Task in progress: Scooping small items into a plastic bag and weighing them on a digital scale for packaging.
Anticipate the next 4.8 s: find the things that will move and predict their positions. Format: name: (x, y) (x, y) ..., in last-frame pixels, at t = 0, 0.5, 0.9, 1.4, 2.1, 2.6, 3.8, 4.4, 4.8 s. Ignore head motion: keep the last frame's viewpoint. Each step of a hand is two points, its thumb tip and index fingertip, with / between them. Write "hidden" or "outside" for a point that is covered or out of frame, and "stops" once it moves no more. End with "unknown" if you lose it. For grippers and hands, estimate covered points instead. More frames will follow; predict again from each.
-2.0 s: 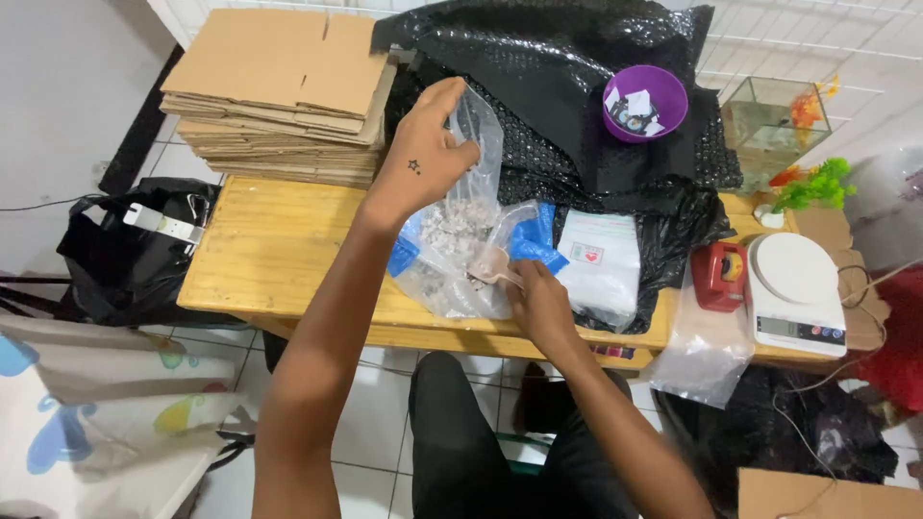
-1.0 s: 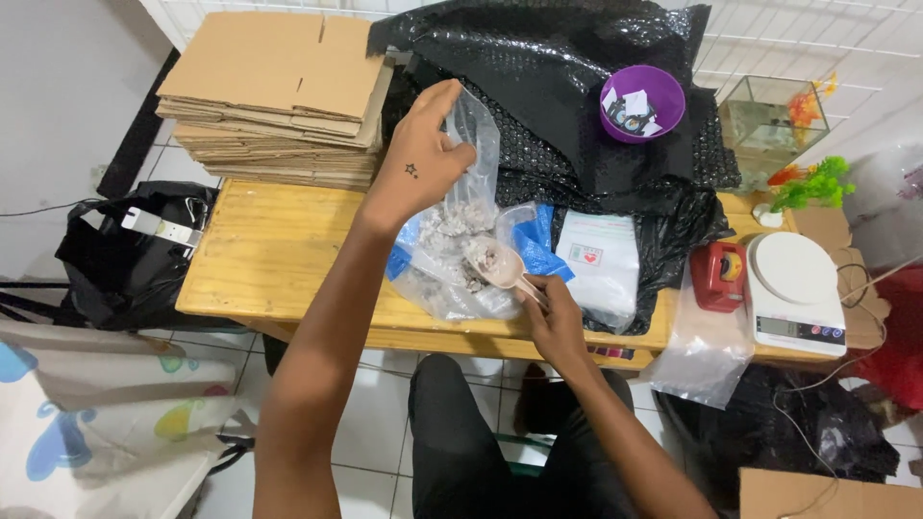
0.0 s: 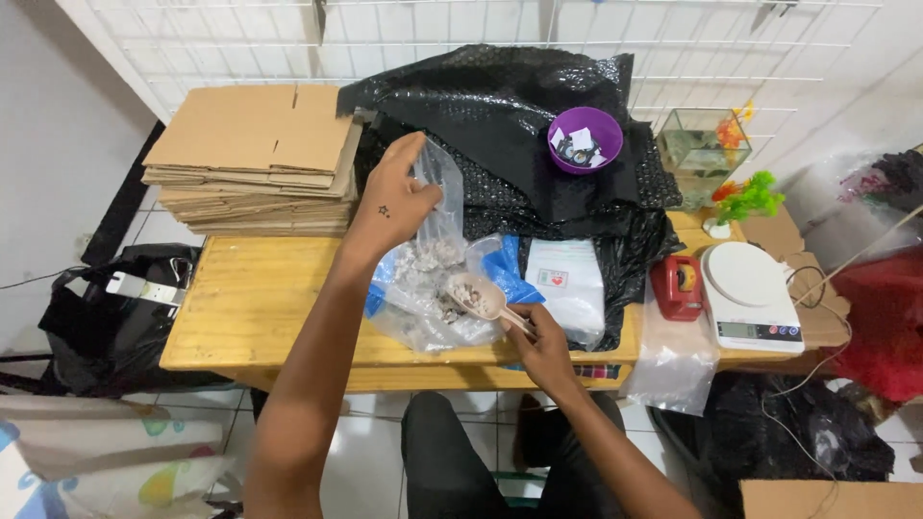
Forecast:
small clear plastic bag of granules: (440, 213) (439, 215) (438, 214) (440, 216) (444, 227) (439, 224) (442, 213) (445, 207) (451, 198)
pale pink plastic scoop: (482, 298) (487, 293) (494, 292) (511, 238) (448, 171) (435, 168) (464, 295) (439, 283) (431, 279)
left hand: (437, 194)/(425, 136) (435, 194)/(423, 138) (434, 194)/(422, 138) (429, 192)/(433, 152) (443, 192)/(442, 142) (429, 191)/(434, 138) (424, 189)/(424, 137) (424, 175)/(427, 124) (432, 165)/(437, 111)
right hand: (505, 320)/(505, 309) (509, 318)/(512, 306) (515, 315)/(519, 304) (534, 268)/(543, 252) (482, 172)/(484, 169) (475, 146)/(467, 155) (492, 305)/(485, 289) (467, 296)/(466, 284) (460, 294)/(462, 283)

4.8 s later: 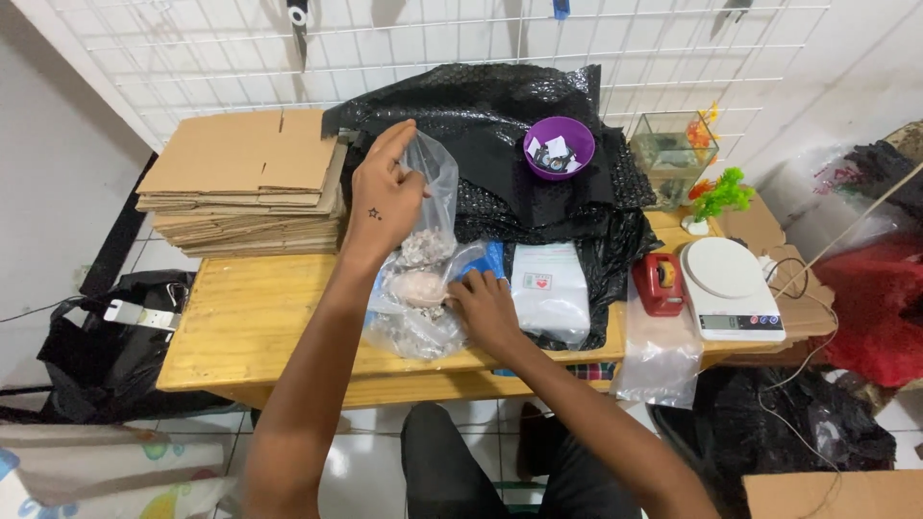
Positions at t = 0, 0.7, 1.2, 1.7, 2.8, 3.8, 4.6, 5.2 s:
small clear plastic bag of granules: (431, 209) (470, 200) (543, 216) (584, 217) (776, 222) (788, 226) stops
pale pink plastic scoop: (421, 290) (449, 296) stops
left hand: (411, 179)/(413, 128) (451, 168)/(456, 112) (530, 181)/(549, 127) (563, 179)/(589, 140) (787, 180)/(789, 153) (804, 183)/(808, 165) (821, 182)/(816, 177) (830, 182)/(829, 181)
right hand: (451, 303)/(452, 293) (505, 243)/(507, 221) (536, 179)/(555, 144) (613, 180)/(601, 169) (866, 176)/(849, 162) (885, 179)/(836, 181) (855, 179)/(825, 185) (858, 177)/(829, 181)

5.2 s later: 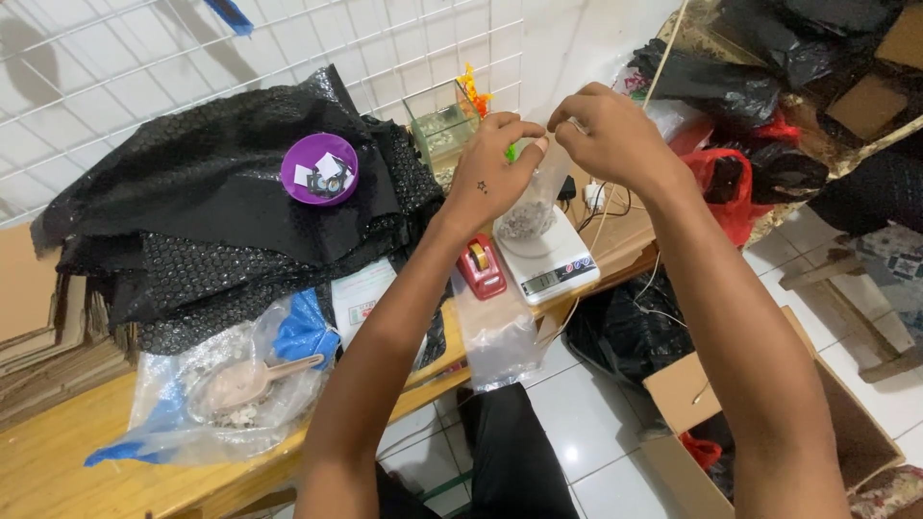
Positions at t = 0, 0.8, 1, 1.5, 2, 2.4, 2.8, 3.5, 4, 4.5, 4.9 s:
small clear plastic bag of granules: (537, 190) (537, 192) (537, 192) (537, 192) (537, 193) (537, 193) (537, 194) (440, 206) (252, 295) (125, 355) (119, 353)
left hand: (540, 140)/(547, 134) (543, 140)/(554, 137) (544, 141)/(554, 140) (540, 145)/(551, 139) (536, 151)/(550, 137) (534, 152)/(550, 137) (514, 159)/(533, 133) (389, 180)/(437, 169) (199, 276)/(237, 225) (58, 346)/(75, 293) (50, 343)/(59, 295)
right hand: (565, 125)/(553, 131) (557, 131)/(550, 137) (559, 131)/(551, 138) (554, 133)/(546, 136) (556, 135)/(549, 126) (555, 137)/(548, 129) (563, 137)/(551, 141) (473, 142)/(450, 135) (275, 239)/(222, 223) (277, 367)/(273, 363) (306, 375)/(298, 359)

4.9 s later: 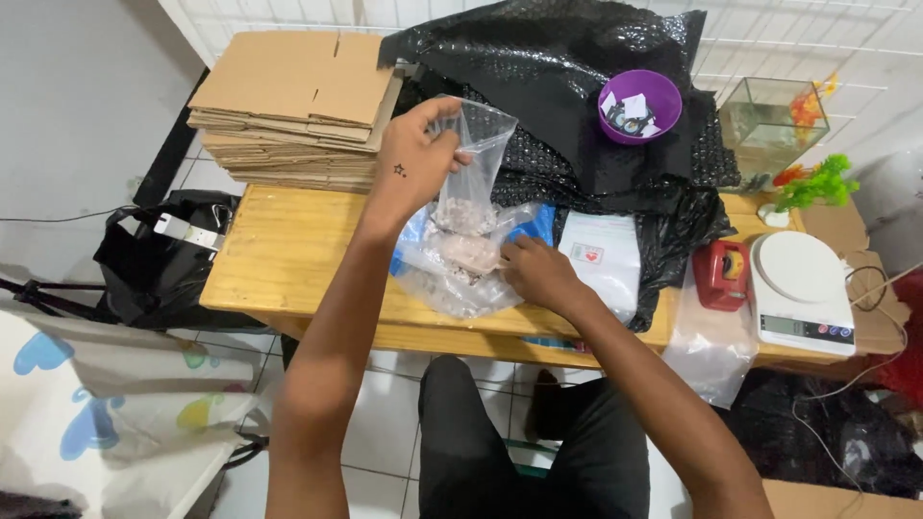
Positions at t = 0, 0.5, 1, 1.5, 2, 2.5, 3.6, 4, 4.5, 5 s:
small clear plastic bag of granules: (470, 170) (478, 164) (480, 167) (477, 165) (479, 156) (486, 154) (495, 182) (494, 182) (486, 194) (487, 189)
pale pink plastic scoop: (473, 254) (503, 266) (490, 265) (482, 254) (479, 251) (483, 254) (547, 279) (567, 193) (511, 144) (500, 133)
left hand: (446, 133)/(459, 100) (457, 125)/(472, 94) (464, 125)/(476, 93) (459, 125)/(471, 93) (456, 116)/(467, 80) (464, 116)/(476, 81) (476, 152)/(478, 116) (483, 159)/(485, 119) (489, 167)/(496, 116) (494, 151)/(501, 114)
right hand: (509, 276)/(505, 259) (540, 279)/(537, 279) (507, 286)/(514, 282) (491, 276)/(499, 268) (495, 281)/(499, 274) (499, 286)/(501, 276) (575, 310)/(574, 295) (609, 227)/(603, 209) (553, 159)/(554, 143) (541, 128)/(539, 127)

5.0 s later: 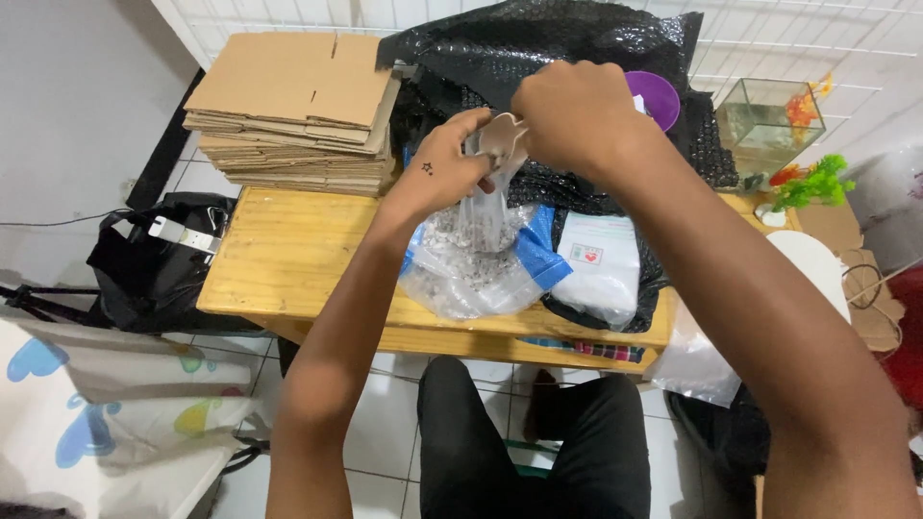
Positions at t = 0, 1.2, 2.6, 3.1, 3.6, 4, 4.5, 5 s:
small clear plastic bag of granules: (487, 195) (497, 139) (656, 183) (752, 209) (856, 211) (910, 233) outside outside
pale pink plastic scoop: (502, 140) (475, 268) (492, 264) stops
left hand: (494, 157)/(501, 120) (489, 103)/(490, 38) (652, 150)/(681, 89) (760, 171)/(789, 118) (828, 161)/(872, 131) (900, 175)/(881, 197) outside/(862, 191) outside/(866, 190)
right hand: (542, 133)/(539, 132) (491, 285)/(495, 278) (768, 155)/(760, 162) (807, 171)/(801, 142) outside outside outside outside

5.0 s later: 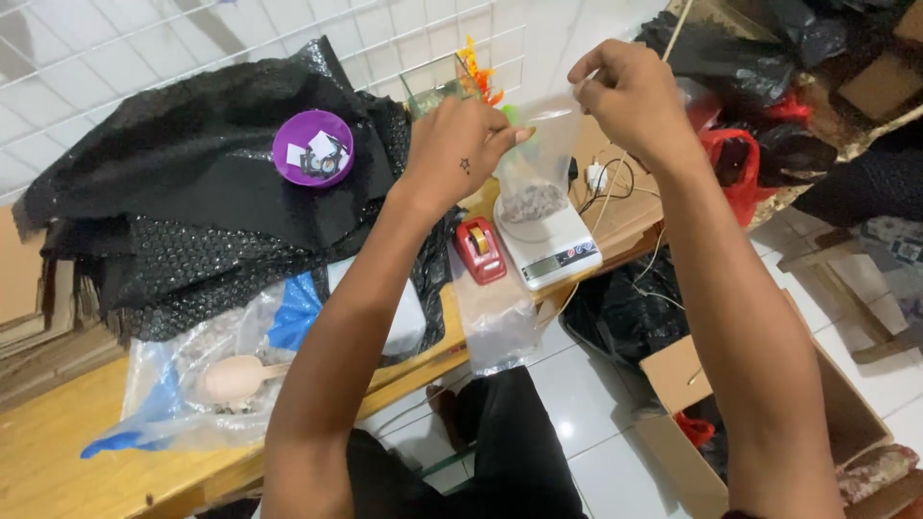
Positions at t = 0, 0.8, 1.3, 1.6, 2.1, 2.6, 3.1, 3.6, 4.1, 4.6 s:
small clear plastic bag of granules: (537, 161) (535, 153) (535, 155) (537, 155) (537, 155) (537, 155) (536, 159) (418, 204) (349, 250) (345, 259)
left hand: (530, 129)/(476, 158) (532, 113)/(491, 150) (535, 114)/(514, 139) (540, 124)/(537, 105) (545, 138)/(543, 82) (547, 144)/(545, 106) (531, 121)/(529, 131) (405, 158)/(406, 165) (316, 209)/(330, 218) (313, 232)/(313, 198)
right hand: (588, 88)/(576, 85) (597, 81)/(578, 76) (591, 78)/(579, 80) (562, 69)/(580, 79) (561, 66)/(584, 72) (569, 74)/(584, 67) (582, 85)/(581, 68) (461, 115)/(437, 132) (366, 215)/(354, 220) (344, 219)/(343, 225)

